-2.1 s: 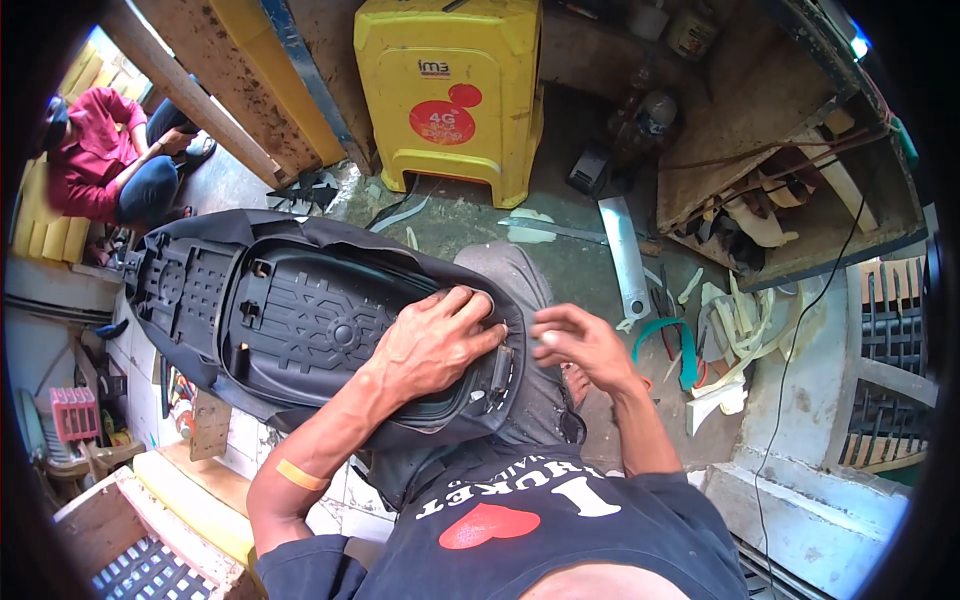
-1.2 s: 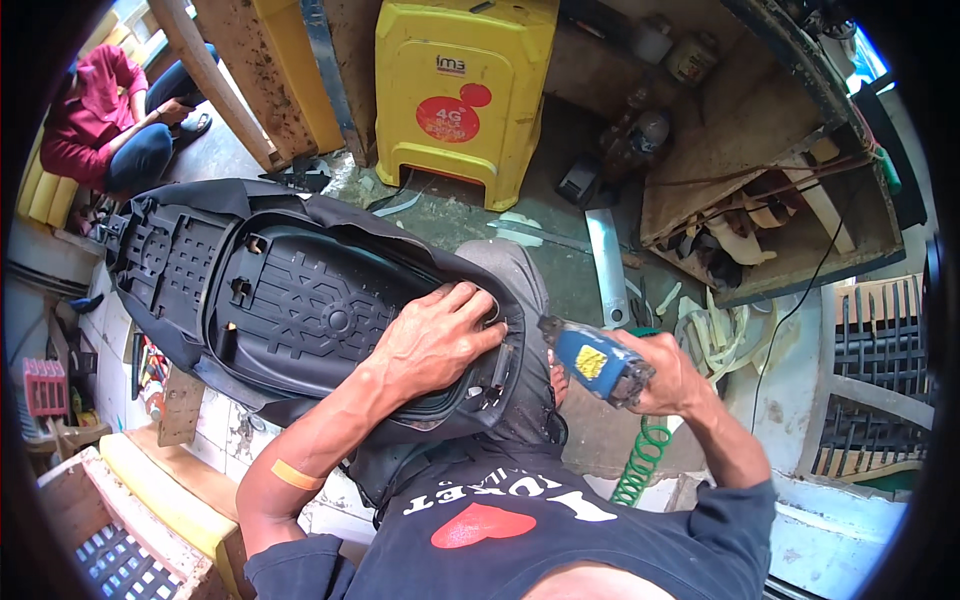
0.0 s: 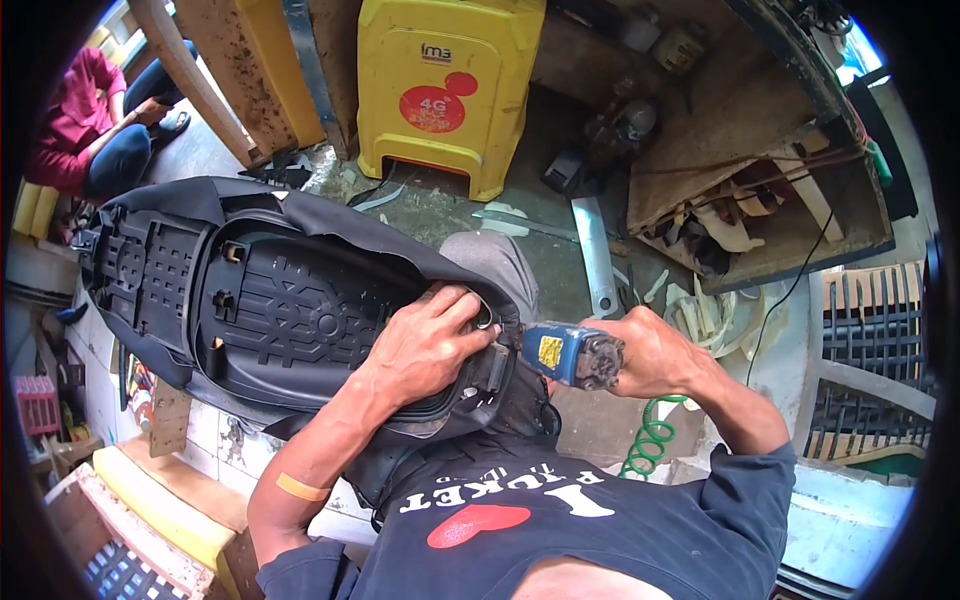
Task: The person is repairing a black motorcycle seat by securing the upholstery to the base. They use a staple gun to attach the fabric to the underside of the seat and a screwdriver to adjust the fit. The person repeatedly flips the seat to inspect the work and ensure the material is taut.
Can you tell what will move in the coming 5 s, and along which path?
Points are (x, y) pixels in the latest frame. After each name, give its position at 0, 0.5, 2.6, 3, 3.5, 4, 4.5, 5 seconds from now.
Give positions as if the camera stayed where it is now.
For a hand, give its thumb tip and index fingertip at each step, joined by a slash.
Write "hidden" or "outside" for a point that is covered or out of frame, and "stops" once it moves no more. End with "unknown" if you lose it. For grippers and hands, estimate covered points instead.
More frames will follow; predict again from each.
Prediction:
black motorcycle seat: (297, 307) (286, 304) (290, 298) (343, 255) (333, 244) (330, 265) (351, 256) (354, 252)
blue pneumatic staple gun: (573, 355) (548, 368) hidden hidden hidden hidden hidden hidden
left hand: (465, 347)/(494, 330) (452, 343)/(478, 330) (116, 124)/(149, 119) (219, 278)/(246, 264) (228, 332)/(246, 310) (206, 357)/(230, 334) (228, 320)/(261, 308) (237, 315)/(275, 308)
right hand: (603, 370)/(572, 344) (579, 374)/(563, 347) (477, 340)/(471, 332) (448, 183)/(416, 199) (475, 210)/(456, 202) (495, 198)/(464, 212) (481, 184)/(454, 211) (481, 182)/(438, 216)

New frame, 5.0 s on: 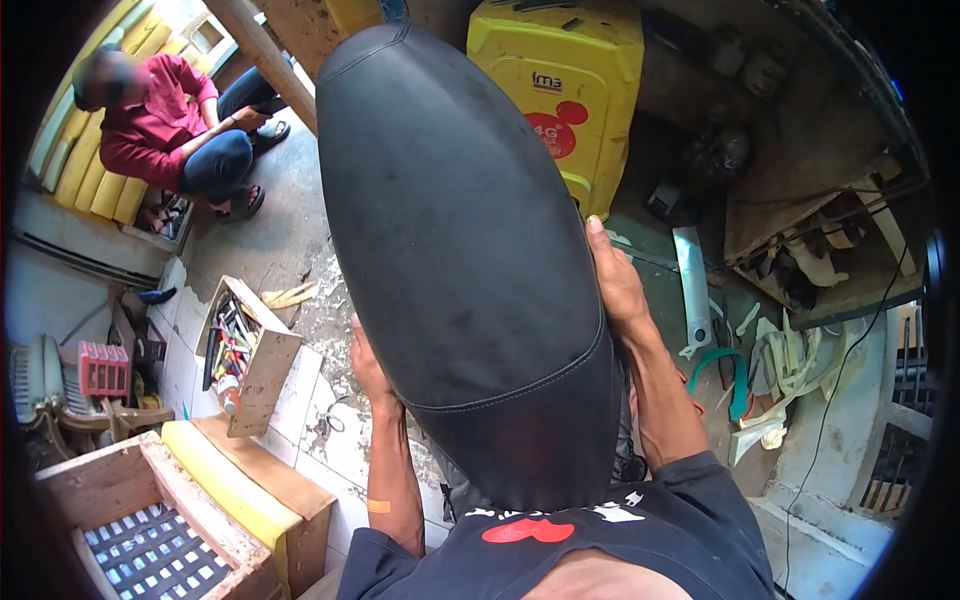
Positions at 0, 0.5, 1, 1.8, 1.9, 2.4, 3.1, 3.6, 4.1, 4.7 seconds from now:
black motorcycle seat: (473, 270) (403, 206) (348, 220) (452, 444) (440, 444) (442, 394) (493, 438) (505, 445) (489, 449) (454, 271)
left hand: (349, 319)/(387, 316) (284, 313)/(310, 274) (210, 255)/(253, 237) (465, 375)/(457, 386) (449, 394)/(436, 388) (440, 361)/(404, 356) (457, 373)/(439, 371) (542, 436)/(486, 404) (517, 455)/(462, 405) (453, 401)/(452, 335)
right hand: (597, 212)/(554, 241) (546, 93)/(498, 146) (490, 213)/(443, 220) (472, 370)/(508, 366) (462, 373)/(491, 372) (455, 352)/(494, 342) (469, 379)/(507, 386) (502, 357)/(522, 352) (497, 379)/(527, 382) (457, 289)/(493, 296)

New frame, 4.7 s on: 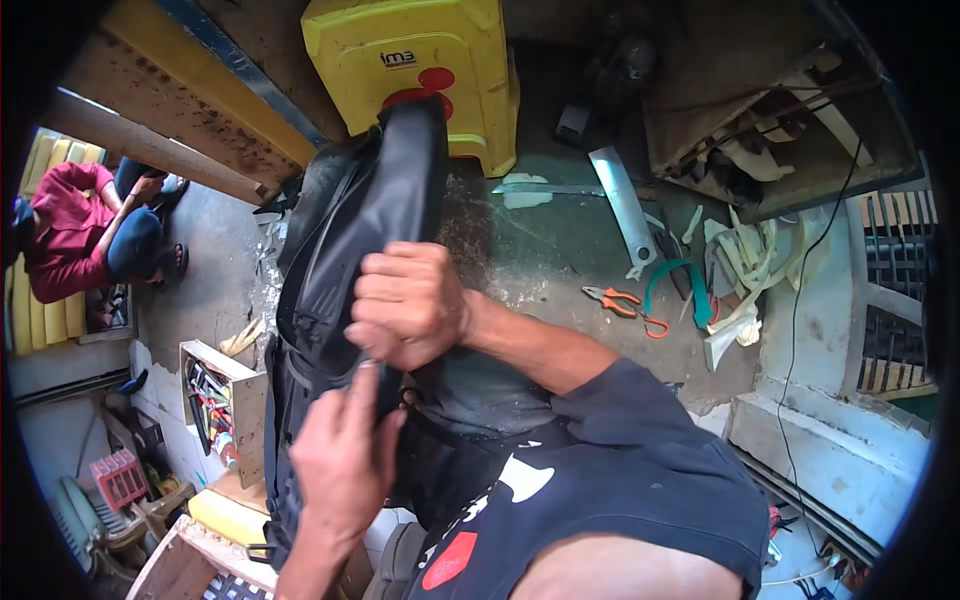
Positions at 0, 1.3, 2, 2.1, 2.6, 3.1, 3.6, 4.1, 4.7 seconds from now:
black motorcycle seat: (345, 307) (351, 342) (350, 340) (347, 341) (355, 351) stops
blue pneumatic staple gun: hidden (551, 317) (471, 325) (473, 327) (474, 340) (464, 357) (464, 363) (465, 381) (480, 344)
left hand: (391, 420)/(364, 368) (441, 367)/(421, 337) (443, 365)/(426, 341) (443, 372)/(424, 346) (453, 405)/(433, 375) (450, 419)/(433, 390) (458, 430)/(433, 397) (461, 429)/(439, 401) (465, 429)/(436, 394)
right hand: (351, 328)/(388, 319) (551, 350)/(559, 336) (477, 351)/(482, 337) (476, 354)/(481, 341) (475, 370)/(480, 357) (469, 385)/(474, 370) (472, 388)/(477, 374) (467, 407)/(472, 394) (486, 371)/(479, 349)

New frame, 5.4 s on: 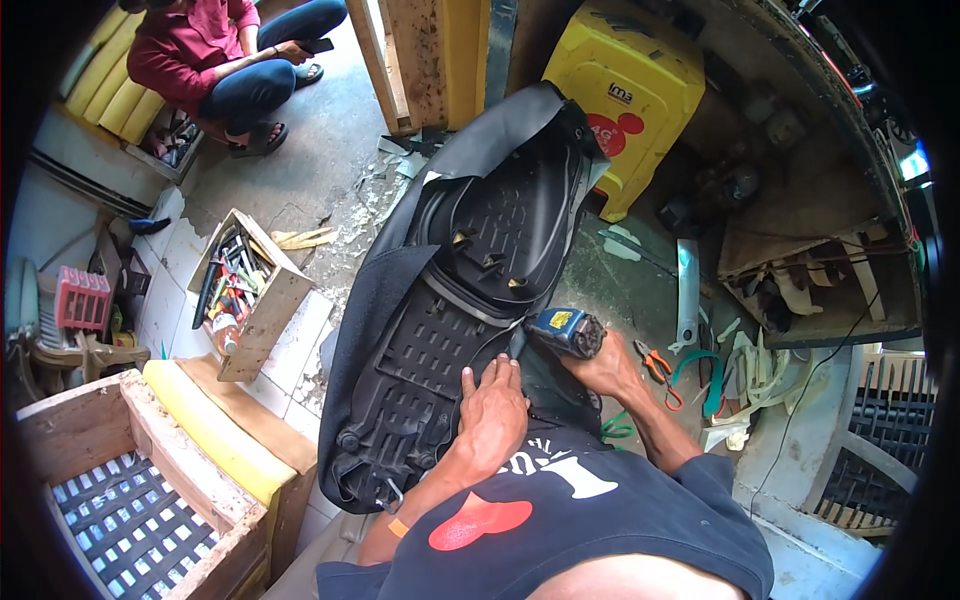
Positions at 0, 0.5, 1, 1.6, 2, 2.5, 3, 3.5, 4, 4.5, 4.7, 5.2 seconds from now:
black motorcycle seat: (458, 294) (459, 297) (458, 292) (471, 282) (481, 281) (460, 292) (455, 296) (454, 295) (452, 294) (455, 297) stops
blue pneumatic staple gun: (567, 333) (564, 347) (584, 350) (627, 420) (627, 420) (627, 420) (627, 420) (627, 420) (627, 420) (629, 362) (592, 344) (576, 330)
orange-handled scissors: (670, 394) (670, 394) (670, 394) (670, 394) (651, 419) (549, 331) (543, 329) (550, 362) (604, 336) stops
left hand: (523, 404)/(511, 364) (526, 404)/(511, 365) (522, 393)/(513, 367) (508, 415)/(502, 343) (512, 390)/(519, 325) (508, 383)/(511, 324) (507, 379)/(510, 321) (506, 376)/(508, 319) (507, 379)/(508, 323) (508, 376)/(507, 325) (508, 373)/(509, 322) (507, 368)/(512, 326)
right hand: (565, 359)/(565, 345) (561, 370)/(563, 359) (580, 369)/(583, 354) (645, 405)/(656, 396) (658, 395)/(668, 392) (557, 337)/(551, 332) (543, 327)/(542, 329) (528, 315)/(541, 348) (615, 381)/(629, 369) (617, 378)/(622, 378) (598, 373)/(596, 362) (588, 362)/(588, 363)

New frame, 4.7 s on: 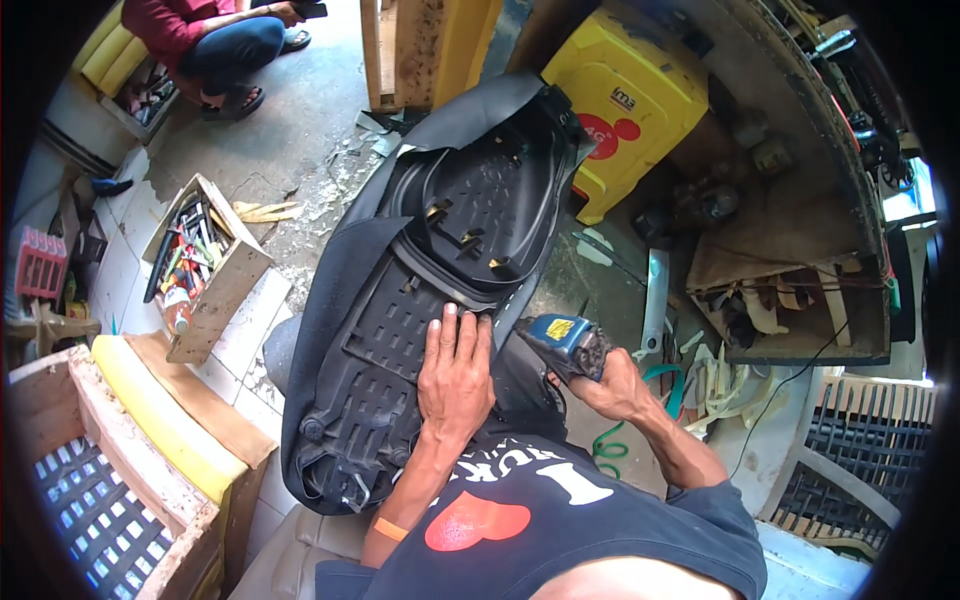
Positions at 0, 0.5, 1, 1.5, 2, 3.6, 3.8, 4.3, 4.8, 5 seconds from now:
blue pneumatic staple gun: (567, 346) (551, 331) (549, 325) (539, 317) (565, 306) (583, 428) stops
orange-handled scissors: (570, 338) (570, 338) (570, 338) (570, 338) (570, 338) (567, 325) (568, 327) (531, 328) (530, 336) (533, 329)
right hand: (572, 376)/(568, 365) (564, 365)/(562, 365) (568, 361)/(563, 361) (564, 353)/(566, 360) (584, 343)/(582, 346) (564, 315)/(580, 320) (577, 304)/(576, 304) (535, 321)/(533, 309) (526, 318)/(524, 309) (532, 323)/(531, 312)

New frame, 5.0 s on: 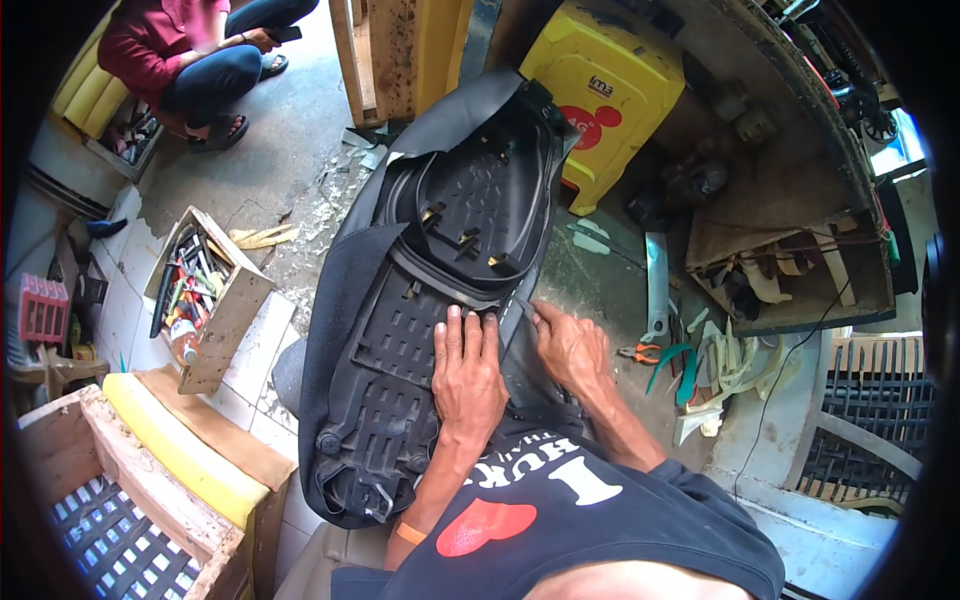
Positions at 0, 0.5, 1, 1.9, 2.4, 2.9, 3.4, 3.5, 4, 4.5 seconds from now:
black motorcycle seat: (427, 291) (431, 287) (442, 289) (442, 290) (436, 281) (442, 274) (442, 274) (448, 272) (444, 283) (444, 285)
orange-handled scissors: (540, 322) (526, 307) (543, 313) (551, 329) (561, 344) (616, 384) (615, 383) (615, 383) hidden hidden
orange-handled pliers: (641, 354) (641, 354) (641, 354) (641, 354) (641, 354) (641, 354) (631, 342) (625, 346) (596, 329) (575, 318)
right hand: (538, 317)/(536, 306) (528, 311)/(528, 307) (553, 316)/(551, 306) (538, 310)/(533, 319) (533, 292)/(537, 319) (612, 373)/(616, 364) (637, 362)/(639, 349) (622, 368)/(624, 357) (599, 389)/(570, 365) (574, 370)/(562, 357)

